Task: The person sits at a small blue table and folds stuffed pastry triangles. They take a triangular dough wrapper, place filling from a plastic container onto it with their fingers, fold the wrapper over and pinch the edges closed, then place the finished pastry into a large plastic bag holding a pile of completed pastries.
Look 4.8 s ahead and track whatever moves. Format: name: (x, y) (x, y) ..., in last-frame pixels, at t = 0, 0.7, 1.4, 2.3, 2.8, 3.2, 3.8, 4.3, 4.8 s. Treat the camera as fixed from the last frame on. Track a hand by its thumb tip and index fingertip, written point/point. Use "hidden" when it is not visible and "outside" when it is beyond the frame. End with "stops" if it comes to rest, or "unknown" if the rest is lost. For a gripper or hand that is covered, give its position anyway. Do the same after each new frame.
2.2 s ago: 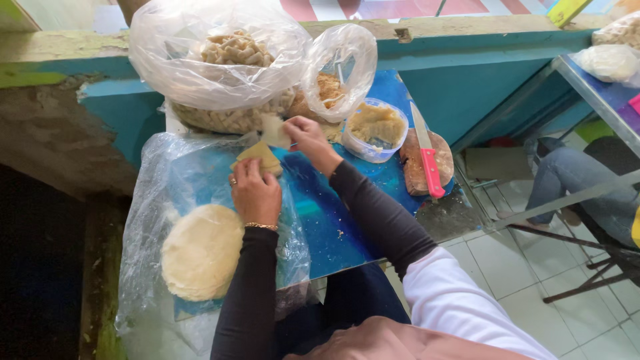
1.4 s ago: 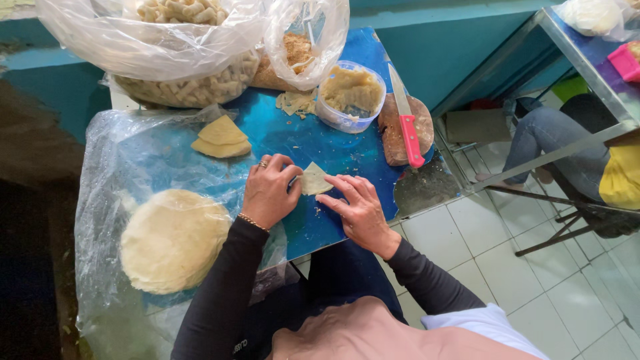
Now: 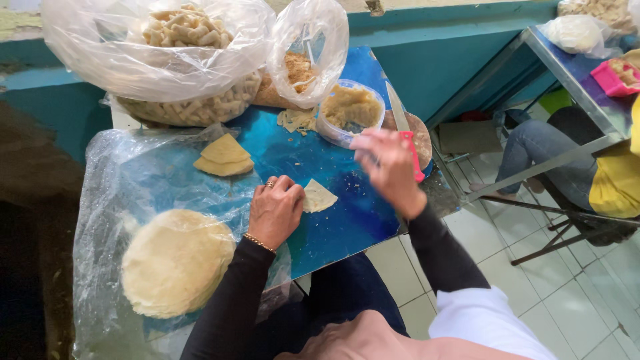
small white plastic spoon: hidden (306, 80) (306, 80) (307, 76) (308, 74) (330, 103) (330, 188) stops
left hand: (301, 199)/(299, 199) (302, 194)/(303, 194) (301, 193)/(300, 194) (303, 194)/(303, 189) (297, 191)/(297, 194) (292, 182)/(292, 178) (311, 210)/(317, 199) stops
right hand: (360, 157)/(354, 147) (367, 145)/(365, 136) (342, 185)/(319, 171) (305, 81)/(311, 73) (320, 64)/(319, 70) (352, 98)/(350, 100) (345, 181)/(345, 179) (348, 178)/(347, 176) (350, 178)/(349, 175)

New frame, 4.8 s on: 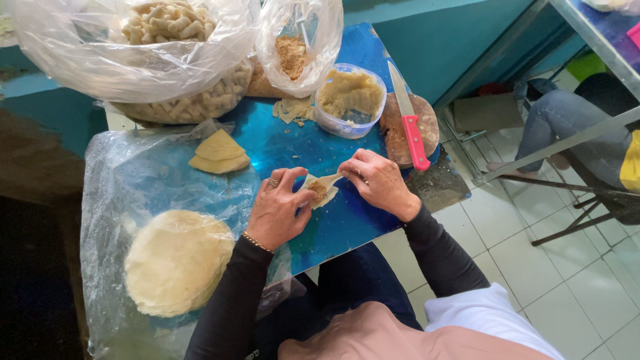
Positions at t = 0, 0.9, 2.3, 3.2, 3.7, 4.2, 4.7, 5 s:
triangular dough wrapper: (319, 191) (319, 191) (315, 193) (314, 188) (311, 184) (313, 181) (313, 181) (303, 172)
small white plastic spoon: (328, 180) (301, 62) (296, 72) stops
left hand: (308, 206)/(313, 197) (297, 195)/(297, 191) (311, 203)/(307, 193) (309, 191)/(305, 187) (311, 196)/(307, 193) (311, 193)/(307, 192) (306, 187)/(304, 183) (291, 174)/(292, 159)
right hand: (346, 173)/(344, 170) (313, 55)/(306, 51) (329, 206)/(324, 191) (323, 197)/(320, 191) (316, 191)/(322, 182) (320, 192)/(316, 185) (322, 187)/(317, 180) (311, 196)/(307, 172)

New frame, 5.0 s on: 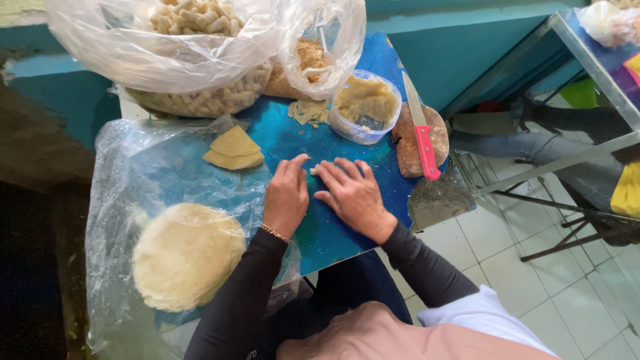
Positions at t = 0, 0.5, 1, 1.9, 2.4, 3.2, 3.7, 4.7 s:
triangular dough wrapper: (314, 171) outside hidden hidden hidden hidden hidden hidden
triangular dough wrapper: hidden hidden hidden hidden (237, 146) (247, 122) (311, 207) (323, 206)
left hand: (303, 171)/(305, 158) (295, 173)/(297, 161) (195, 158)/(189, 150) (220, 148)/(220, 143) (219, 146)/(222, 145) (223, 155)/(208, 144) (227, 155)/(204, 145) (310, 216)/(307, 216)
right hand: (322, 195)/(320, 171) outside (234, 152)/(228, 148) (240, 138)/(237, 134) (247, 142)/(242, 143) (261, 115)/(258, 118) (330, 223)/(319, 213) (365, 145)/(366, 134)

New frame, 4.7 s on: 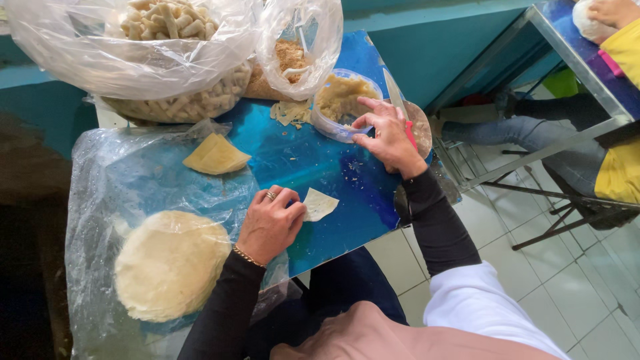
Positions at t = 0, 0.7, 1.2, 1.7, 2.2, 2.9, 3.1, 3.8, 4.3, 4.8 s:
small white plastic spoon: (296, 71) (296, 71) (296, 71) (291, 67) (300, 63) (315, 57) (320, 120) (321, 202) (324, 185) (292, 59)
left hand: (302, 214)/(299, 214) (298, 213)/(297, 210) (298, 213)/(295, 212) (296, 212)/(295, 210) (296, 211)/(293, 209) (291, 201)/(293, 198) (287, 196)/(289, 186) (301, 213)/(302, 201) (291, 211)/(290, 204) (295, 214)/(290, 210)
right hand: (355, 141)/(356, 130) (337, 193)/(312, 186) (350, 183)/(330, 184) (298, 63)/(301, 64) (295, 70)/(297, 63) (332, 53)/(326, 55) (346, 113)/(339, 114) (359, 208)/(342, 198) (355, 187)/(343, 182) (292, 54)/(289, 48)

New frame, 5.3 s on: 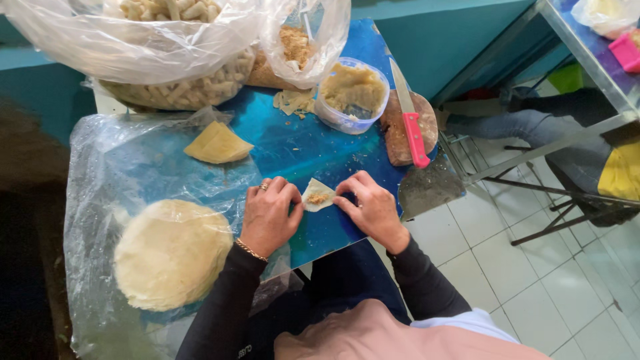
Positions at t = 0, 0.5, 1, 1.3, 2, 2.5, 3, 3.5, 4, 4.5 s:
triangular dough wrapper: (318, 196) (318, 197) (320, 197) (317, 197) (319, 195) (320, 195) (318, 192) (315, 187) stops
left hand: (301, 204)/(295, 203) (303, 208)/(298, 196) (305, 204)/(304, 195) (304, 204)/(292, 199) (311, 205)/(303, 193) (311, 209)/(311, 200) (312, 207)/(312, 204) (313, 192)/(308, 190) (313, 201)/(309, 194) (312, 183)/(308, 183)
right hand: (334, 199)/(340, 194) (338, 197)/(347, 187) (334, 198)/(340, 188) (332, 198)/(339, 190) (336, 198)/(336, 187) (333, 196)/(336, 191) (331, 204)/(328, 192) (318, 193)/(322, 187) (318, 191)/(320, 186) (321, 187)/(326, 183)

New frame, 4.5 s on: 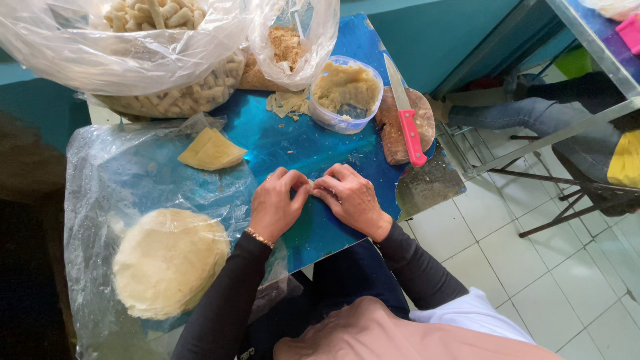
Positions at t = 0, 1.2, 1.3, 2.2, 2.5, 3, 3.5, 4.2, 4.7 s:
triangular dough wrapper: (311, 186) (296, 147) (284, 70) hidden hidden hidden hidden hidden hidden
thin bunch of triangular dough wrappers: hidden hidden hidden hidden (248, 127) (253, 147) (275, 171) (243, 157) (208, 132)
left hand: (307, 187)/(303, 187) (257, 160)/(260, 148) (261, 162)/(262, 150) (165, 159)/(165, 151) (225, 147)/(230, 141) (253, 150)/(245, 146) (277, 164)/(267, 167) (232, 152)/(238, 151) (203, 131)/(197, 131)
right hand: (315, 191)/(320, 187) (296, 150)/(290, 131) (297, 94)/(290, 67) (219, 143)/(214, 136) (256, 114)/(248, 110) (265, 141)/(254, 135) (284, 160)/(277, 161) (330, 203)/(329, 196) (329, 221)/(324, 208)

